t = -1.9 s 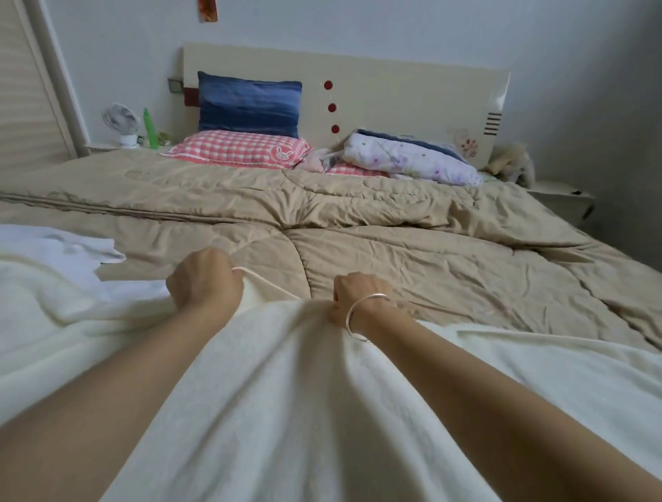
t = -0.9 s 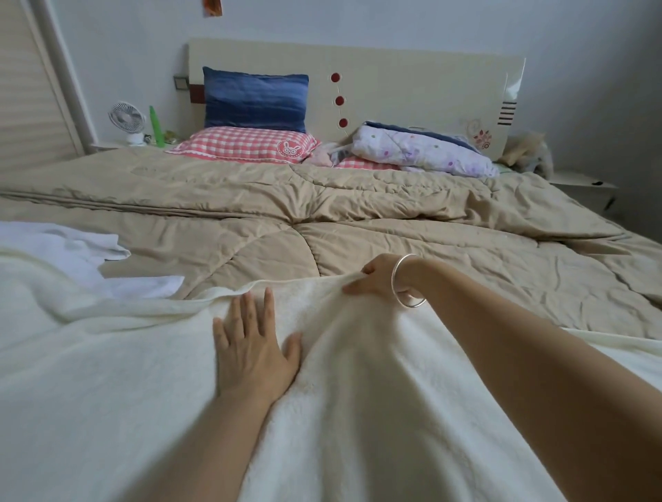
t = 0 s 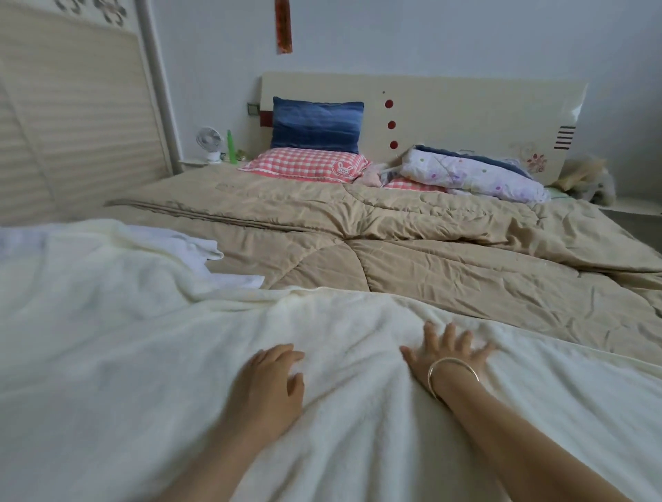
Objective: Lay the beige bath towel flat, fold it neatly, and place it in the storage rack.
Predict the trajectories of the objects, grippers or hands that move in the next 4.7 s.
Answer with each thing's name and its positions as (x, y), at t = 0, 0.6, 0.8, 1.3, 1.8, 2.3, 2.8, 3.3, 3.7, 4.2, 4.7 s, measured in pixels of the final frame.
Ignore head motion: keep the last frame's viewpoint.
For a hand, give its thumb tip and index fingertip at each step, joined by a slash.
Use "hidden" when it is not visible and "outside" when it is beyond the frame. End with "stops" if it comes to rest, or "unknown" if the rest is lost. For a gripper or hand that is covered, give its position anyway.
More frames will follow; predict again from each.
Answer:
cream bath towel: (352, 393) (196, 429) (151, 461) outside outside hidden hidden hidden hidden hidden hidden
left hand: (299, 372)/(305, 358) outside outside outside unknown
right hand: (407, 345)/(433, 324) (29, 483)/(109, 411) (22, 475)/(75, 412) (95, 365)/(68, 438) outside outside unknown

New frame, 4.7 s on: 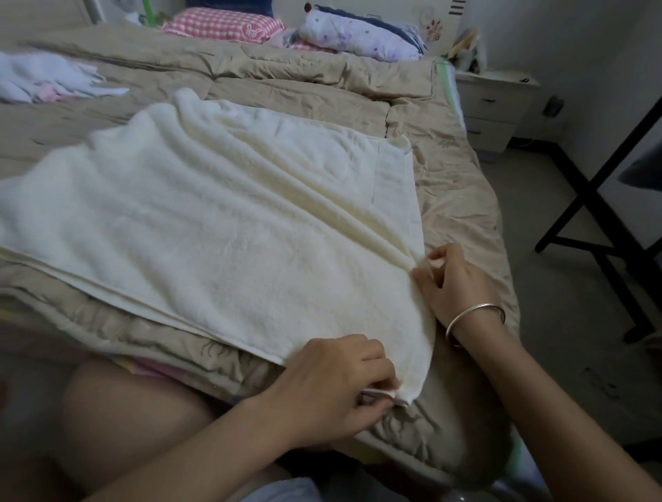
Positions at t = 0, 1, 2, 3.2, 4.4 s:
cream bath towel: (248, 217) (243, 193) (179, 180) (207, 211) (243, 204)
left hand: (394, 395)/(391, 387) outside outside (148, 309)/(153, 306) (217, 173)/(223, 175)
right hand: (416, 266)/(433, 256) (36, 243)/(30, 245) (111, 235)/(94, 238) (183, 331)/(198, 324) (297, 151)/(314, 168)

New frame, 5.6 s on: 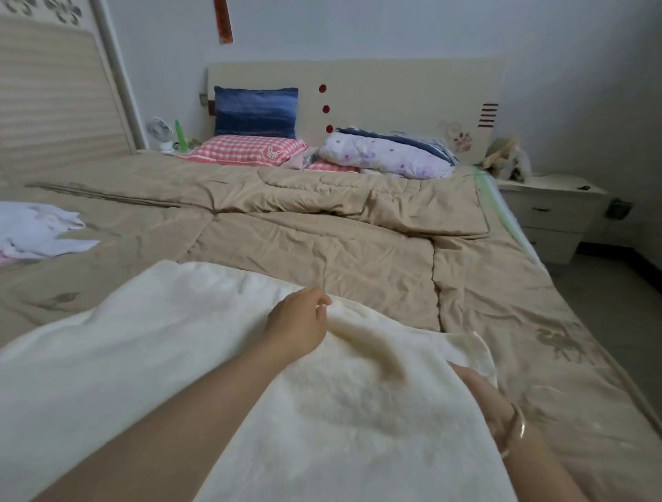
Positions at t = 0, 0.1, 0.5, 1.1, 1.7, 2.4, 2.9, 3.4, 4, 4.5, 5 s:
cream bath towel: (300, 393) (301, 389) (305, 387) (311, 392) (311, 393) (321, 393) (327, 392) (285, 383) outside outside outside
left hand: (322, 300)/(329, 298) (330, 298)/(333, 301) (324, 327)/(325, 330) (338, 310)/(344, 319) (351, 306)/(344, 306) (354, 303)/(344, 300) (347, 307)/(349, 305) (423, 348)/(431, 332) unknown

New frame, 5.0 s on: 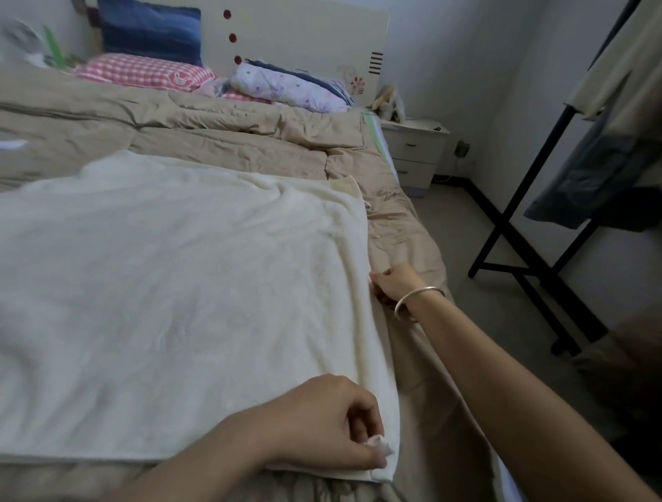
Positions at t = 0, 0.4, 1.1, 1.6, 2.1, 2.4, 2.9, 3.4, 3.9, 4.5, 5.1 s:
cream bath towel: (186, 285) (182, 285) (183, 285) (181, 281) (179, 283) (188, 283) (188, 285) (166, 277) (161, 232) (174, 220) (161, 210)
left hand: (395, 451)/(382, 439) (398, 472)/(387, 443) (400, 468)/(385, 445) (399, 472)/(383, 445) (394, 484)/(384, 446) (397, 453)/(389, 446) (343, 345)/(328, 342) (74, 259)/(77, 246) outside (66, 180)/(64, 184) (87, 152)/(85, 175)
right hand: (366, 271)/(374, 291) (352, 272)/(366, 285) (369, 277)/(379, 282) (363, 269)/(369, 280) (363, 255)/(370, 271) (376, 275)/(381, 285) (373, 276)/(387, 268) (187, 243)/(225, 237) (2, 192)/(9, 197) (114, 149)/(138, 161) (123, 124)/(140, 128)

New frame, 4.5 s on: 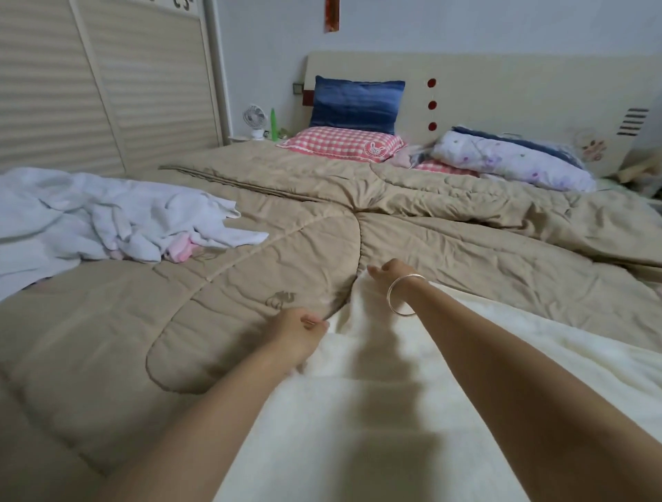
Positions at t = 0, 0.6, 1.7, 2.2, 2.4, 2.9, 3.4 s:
cream bath towel: (455, 404) (419, 366) (514, 409) (531, 393) (530, 398) (530, 392) (536, 399)
left hand: (327, 322)/(322, 324) (345, 275)/(336, 303) (494, 323)/(501, 311) (513, 312)/(514, 316) (496, 316)/(503, 315) (491, 292)/(492, 292) (475, 290)/(480, 285)
right hand: (367, 265)/(383, 277) (372, 227)/(385, 229) outside outside outside outside outside

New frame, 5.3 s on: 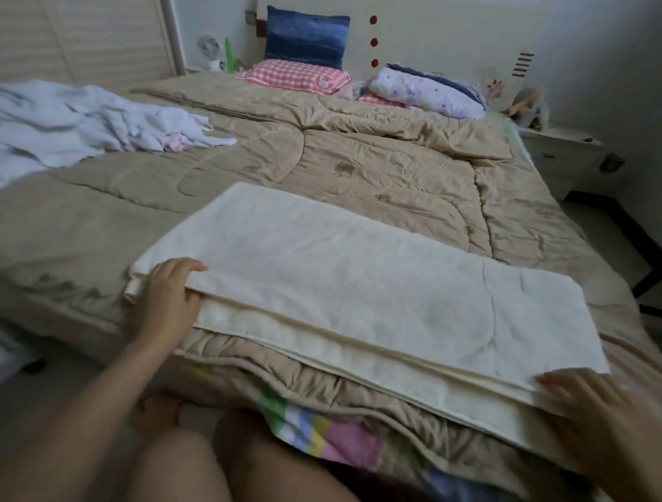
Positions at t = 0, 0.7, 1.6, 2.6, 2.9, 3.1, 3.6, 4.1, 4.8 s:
cream bath towel: (367, 300) (382, 306) (390, 319) (384, 310) (378, 304) (386, 314) (412, 323) (395, 314) (373, 283)
left hand: (187, 294)/(204, 270) (183, 289)/(187, 262) (206, 325)/(228, 296) (144, 307)/(110, 295) (378, 331)/(389, 317) (559, 421)/(568, 406) (652, 453)/(612, 440) outside/(597, 450) (398, 303)/(418, 307)
right hand: (551, 408)/(546, 389) (529, 414)/(512, 367) (510, 454)/(478, 415) (313, 389)/(299, 358) (455, 418)/(444, 384) (589, 427)/(574, 413) (632, 409)/(619, 433) (625, 380)/(621, 382) (459, 210)/(459, 215)

